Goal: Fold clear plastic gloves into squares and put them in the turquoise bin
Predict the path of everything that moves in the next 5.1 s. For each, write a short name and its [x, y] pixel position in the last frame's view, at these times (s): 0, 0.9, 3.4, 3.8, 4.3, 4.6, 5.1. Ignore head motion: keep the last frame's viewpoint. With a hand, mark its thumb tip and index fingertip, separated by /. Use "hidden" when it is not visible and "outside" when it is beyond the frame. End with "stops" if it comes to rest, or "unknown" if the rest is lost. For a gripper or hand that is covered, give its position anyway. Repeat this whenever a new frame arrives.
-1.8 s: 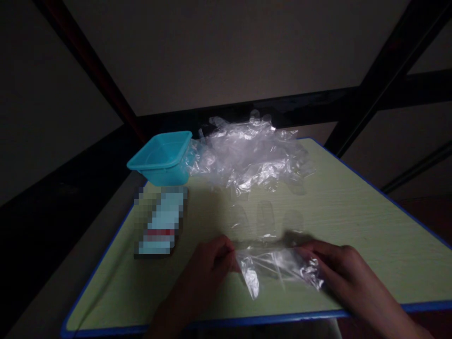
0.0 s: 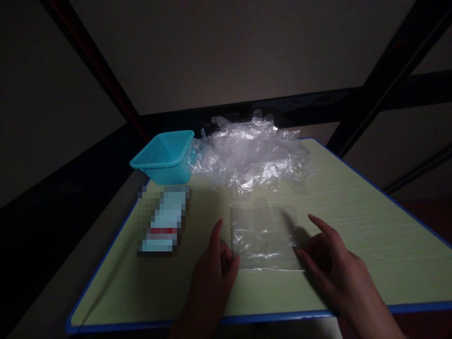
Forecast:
clear plastic glove: [265, 239] [265, 238] [296, 290] [271, 271] [281, 252] [280, 252] [270, 252]
left hand: [233, 255]/[221, 222] [265, 306]/[263, 245] [241, 258]/[239, 258] [232, 235]/[217, 220] [218, 235]/[207, 220] [218, 236]/[209, 221] [207, 236]/[201, 227]
right hand: [304, 245]/[305, 217] [272, 334]/[272, 254] [338, 260]/[332, 274] [282, 229]/[291, 241] [296, 215]/[298, 219] [303, 221]/[296, 219] [320, 241]/[303, 236]

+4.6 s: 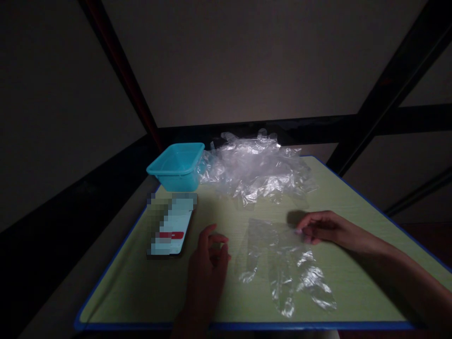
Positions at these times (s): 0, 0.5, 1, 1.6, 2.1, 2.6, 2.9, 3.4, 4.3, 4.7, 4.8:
clear plastic glove: [282, 262] [273, 262] [257, 266] [265, 269] [271, 272] [269, 271] [268, 262] [267, 258] [262, 258] stops
left hand: [226, 242]/[217, 228] [216, 241]/[210, 232] [220, 240]/[214, 234] [229, 244]/[229, 239] [236, 256]/[243, 251] [233, 253]/[241, 250] [234, 253]/[241, 250] [253, 277]/[261, 259] [221, 267]/[229, 253] [220, 265]/[227, 249] [220, 266]/[226, 244]
right hand: [304, 233]/[298, 231] [320, 252]/[305, 248] [312, 295]/[286, 266] unknown

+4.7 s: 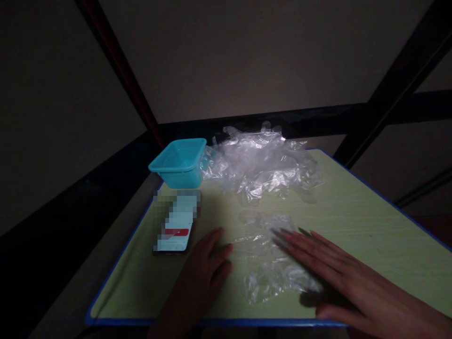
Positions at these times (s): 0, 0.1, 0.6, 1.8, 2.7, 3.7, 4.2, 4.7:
clear plastic glove: [270, 256] [270, 256] [271, 247] [269, 237] [269, 237] [264, 233] [264, 237] [273, 237]
left hand: [225, 262]/[232, 246] [226, 263]/[231, 240] [284, 288]/[286, 272] [276, 266]/[284, 273] [233, 246]/[239, 238] [230, 243]/[230, 226] [230, 242]/[230, 226] [262, 236]/[261, 202]
right hand: [313, 311]/[287, 249] [322, 304]/[293, 257] [340, 307]/[311, 301] [310, 270]/[289, 257] [297, 234]/[311, 255] [286, 222]/[291, 235] [287, 222]/[289, 233] [286, 222]/[286, 232]

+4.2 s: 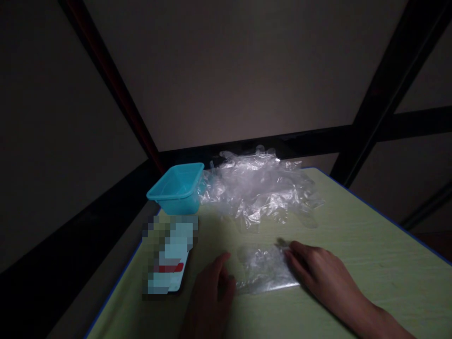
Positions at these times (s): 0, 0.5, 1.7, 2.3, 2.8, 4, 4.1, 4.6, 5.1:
clear plastic glove: [265, 269] [274, 268] [284, 263] [277, 261] [273, 260] [273, 260] [273, 260] [268, 259] [269, 260]
left hand: [228, 277]/[228, 256] [262, 269]/[259, 228] [290, 297]/[289, 261] [308, 327]/[305, 269] [309, 328]/[303, 269] unknown
right hand: [287, 251]/[292, 264] [287, 250]/[289, 262] [311, 259]/[293, 245] [315, 262]/[288, 248] [304, 265]/[281, 247] [301, 277]/[289, 239] [305, 267]/[291, 239] [289, 310]/[276, 251] [288, 307]/[281, 251]

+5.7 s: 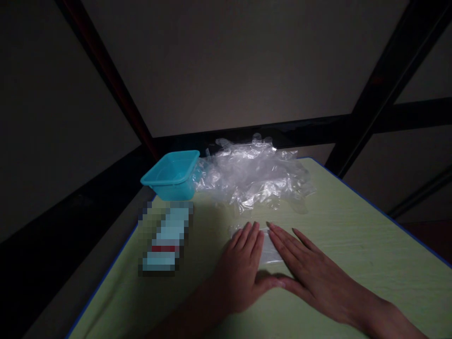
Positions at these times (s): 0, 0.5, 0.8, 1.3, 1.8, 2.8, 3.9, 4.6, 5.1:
left hand: [280, 286]/[265, 235] [259, 273]/[251, 233] [255, 271]/[246, 232] [251, 278]/[253, 248] [253, 284]/[244, 282] [253, 267]/[256, 268] [258, 256]/[256, 263] stops
right hand: [275, 282]/[268, 234] [276, 281]/[267, 236] [276, 282]/[267, 235] [277, 276]/[269, 231] [278, 256]/[271, 223] [282, 272]/[273, 274] [282, 266]/[276, 264] [285, 267]/[277, 268] [284, 263]/[275, 256]

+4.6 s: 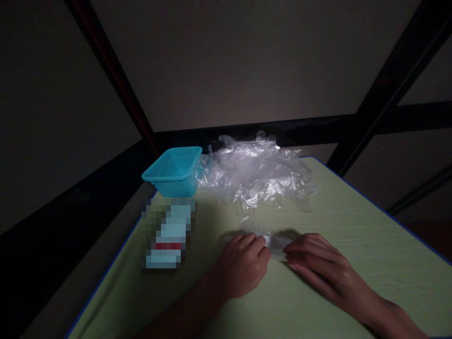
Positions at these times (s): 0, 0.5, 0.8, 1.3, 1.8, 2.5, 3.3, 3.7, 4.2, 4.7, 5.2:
clear plastic glove: [272, 245] [272, 246] [279, 251] [265, 231] [268, 228] [266, 224] [269, 237] [268, 233] [268, 238] [270, 242] [274, 233]
left hand: [264, 253]/[262, 262] [263, 252]/[261, 262] [268, 256]/[268, 266] [254, 218]/[251, 228] [256, 227]/[252, 232] [253, 221]/[251, 226] [249, 219]/[249, 218] [254, 219]/[253, 222] [257, 221]/[256, 230] [260, 224]/[260, 233] [262, 228]/[262, 230]
right hand: [294, 266]/[286, 267] [291, 261]/[282, 255] [295, 255]/[299, 260] [268, 224]/[269, 227] [267, 226]/[279, 229] [273, 222]/[274, 222] [279, 223]/[271, 224] [282, 222]/[268, 219] [280, 216]/[275, 227] [271, 221]/[276, 234] [276, 213]/[280, 226]

